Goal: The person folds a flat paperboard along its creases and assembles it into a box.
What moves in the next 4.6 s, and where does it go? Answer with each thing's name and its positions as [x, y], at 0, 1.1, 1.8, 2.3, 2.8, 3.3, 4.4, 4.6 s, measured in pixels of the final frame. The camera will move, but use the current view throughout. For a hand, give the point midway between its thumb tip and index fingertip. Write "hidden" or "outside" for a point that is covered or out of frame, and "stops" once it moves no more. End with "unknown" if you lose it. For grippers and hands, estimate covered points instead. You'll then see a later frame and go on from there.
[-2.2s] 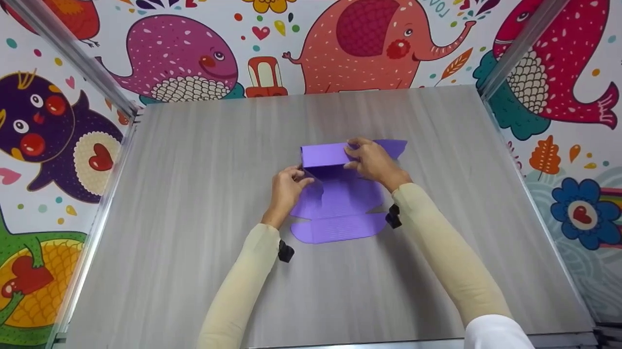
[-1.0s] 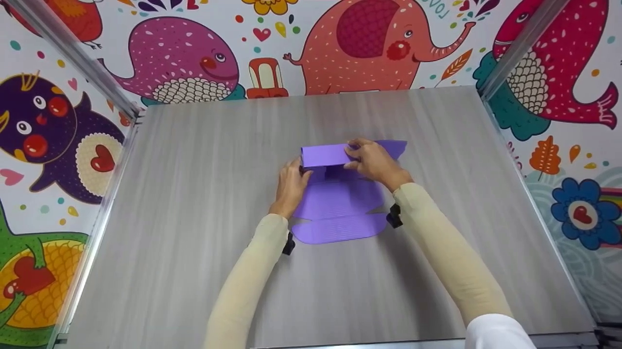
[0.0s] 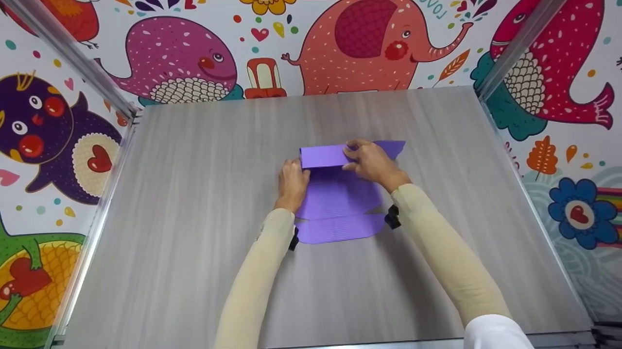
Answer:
left hand: [304, 172] [304, 172] [303, 164] [333, 157] [338, 156] stops
right hand: [342, 162] [343, 162] [342, 162] [343, 162] [342, 162] [344, 163] [371, 165] [364, 169]

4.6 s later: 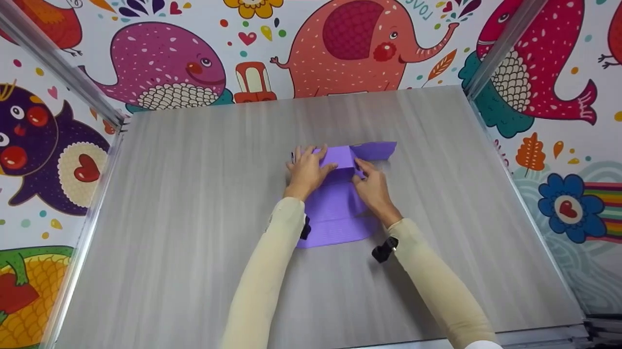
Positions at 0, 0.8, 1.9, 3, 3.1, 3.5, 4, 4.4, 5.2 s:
right hand: [356, 171] [351, 174] [361, 174] [368, 179] [369, 180] [366, 177] [360, 176] [356, 176] [355, 177]

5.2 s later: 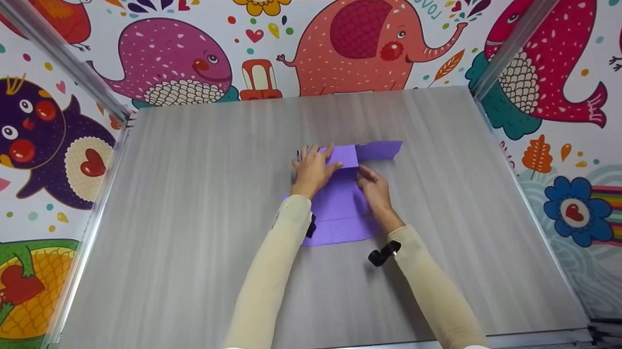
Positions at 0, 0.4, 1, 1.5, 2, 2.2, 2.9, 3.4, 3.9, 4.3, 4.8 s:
right hand: [359, 176] [360, 175] [399, 160] [396, 156] [393, 164] [393, 166] [394, 176] [387, 182] [380, 186] [376, 188] [368, 192]

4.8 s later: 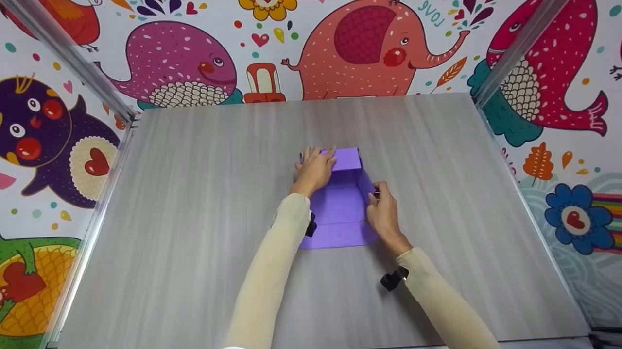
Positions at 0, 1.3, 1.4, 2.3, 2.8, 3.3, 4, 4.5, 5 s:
right hand: [370, 196] [357, 183] [357, 179] [354, 175] [358, 172] [359, 170] [360, 171] [360, 170] [358, 181]

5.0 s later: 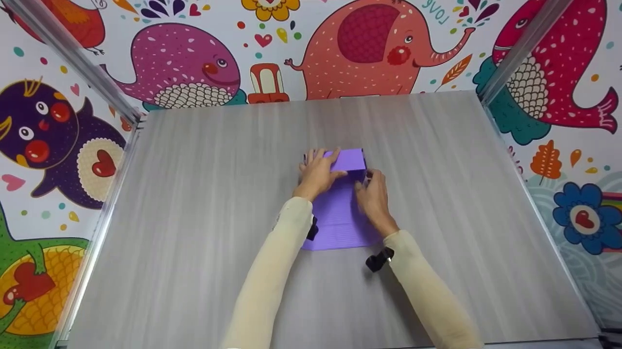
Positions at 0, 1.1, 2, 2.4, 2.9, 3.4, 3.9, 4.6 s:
purple paperboard box: [337, 195] [366, 187] [364, 159] [355, 151] [341, 155] [336, 159] [329, 165] [330, 164]
left hand: [343, 164] [326, 157] [322, 171] [315, 179] [311, 174] [308, 183] [306, 190] [305, 189]
right hand: [362, 181] [325, 209] [347, 197] [354, 194] [360, 188] [362, 184] [360, 192] [359, 193]

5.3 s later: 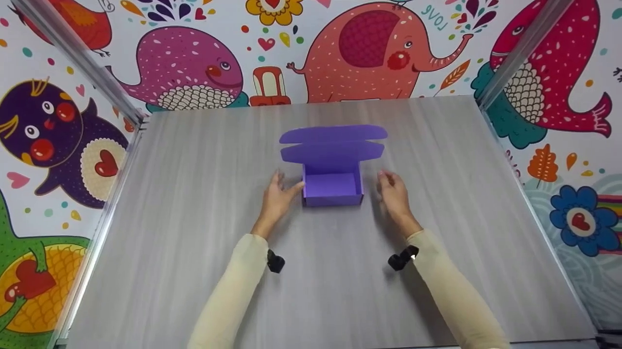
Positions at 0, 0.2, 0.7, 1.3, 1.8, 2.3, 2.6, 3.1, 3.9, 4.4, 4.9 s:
purple paperboard box: [331, 167] [331, 167] [332, 166] [332, 167] [333, 165] [332, 165] [333, 165] [334, 169] [333, 179] [334, 186] [334, 187]
left hand: [291, 180] [280, 167] [279, 157] [285, 158] [293, 166] [301, 169] [303, 167] [303, 166] [304, 173] [306, 180] [308, 186]
right hand: [378, 178] [384, 166] [378, 150] [374, 150] [372, 151] [366, 154] [364, 156] [360, 160] [358, 174] [356, 180] [357, 185]

